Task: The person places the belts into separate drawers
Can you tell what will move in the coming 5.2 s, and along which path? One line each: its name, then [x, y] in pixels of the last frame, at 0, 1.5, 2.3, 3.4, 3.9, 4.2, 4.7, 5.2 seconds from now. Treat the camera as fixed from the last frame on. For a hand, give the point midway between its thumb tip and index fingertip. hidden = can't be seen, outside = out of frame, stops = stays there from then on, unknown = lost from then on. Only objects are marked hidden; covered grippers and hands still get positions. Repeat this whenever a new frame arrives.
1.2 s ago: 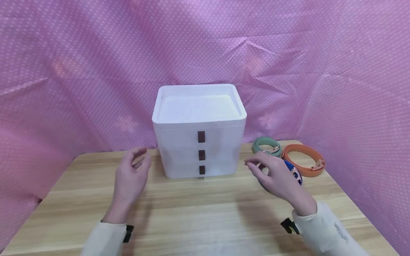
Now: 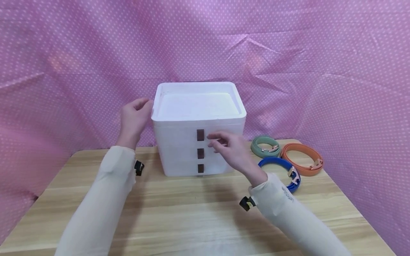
right hand: [206, 139] [197, 137] [193, 137] [195, 140] [195, 142] stops

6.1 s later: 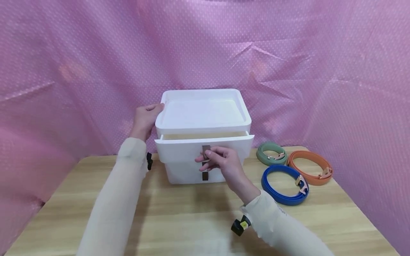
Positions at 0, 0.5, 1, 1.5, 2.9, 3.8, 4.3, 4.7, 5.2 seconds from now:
right hand: [200, 152] [200, 152] [201, 152] [202, 153] [202, 156] [202, 159] stops

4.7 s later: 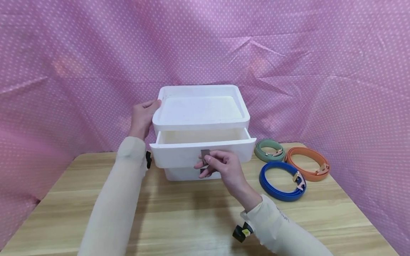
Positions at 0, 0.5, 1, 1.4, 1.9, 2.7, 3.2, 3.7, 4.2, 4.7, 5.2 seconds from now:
right hand: [199, 157] [199, 158] [199, 158] [200, 160] [199, 161] [199, 162] [199, 162] [200, 164] [200, 166] [200, 169] [200, 169]

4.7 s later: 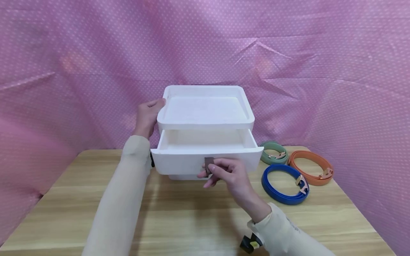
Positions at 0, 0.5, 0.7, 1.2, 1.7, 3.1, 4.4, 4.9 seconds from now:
right hand: [203, 166] [203, 166] [203, 166] [204, 168] [204, 169] [204, 172] [205, 175] [201, 173]

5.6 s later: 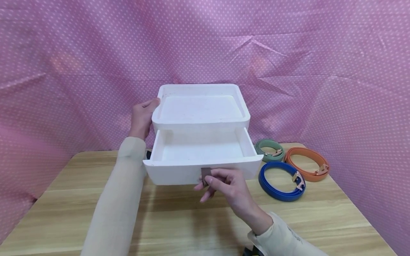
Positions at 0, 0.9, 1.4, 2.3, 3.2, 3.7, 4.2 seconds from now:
right hand: [200, 180] [201, 184] [198, 183] [202, 192] [235, 207] [267, 192] [273, 197]

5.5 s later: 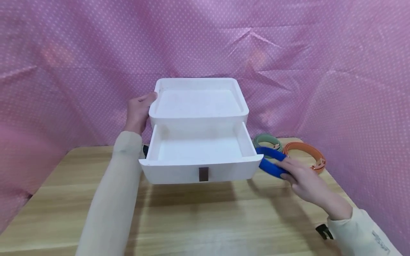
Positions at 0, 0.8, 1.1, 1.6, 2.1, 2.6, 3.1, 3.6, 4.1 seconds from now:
coiled blue belt: [274, 163] [282, 136] [281, 129] [267, 123] [246, 130] [223, 138] [209, 142] [206, 139] [203, 140]
right hand: [274, 169] [289, 146] [288, 140] [278, 136] [253, 140] [233, 147] [218, 150] [209, 147] [207, 151]

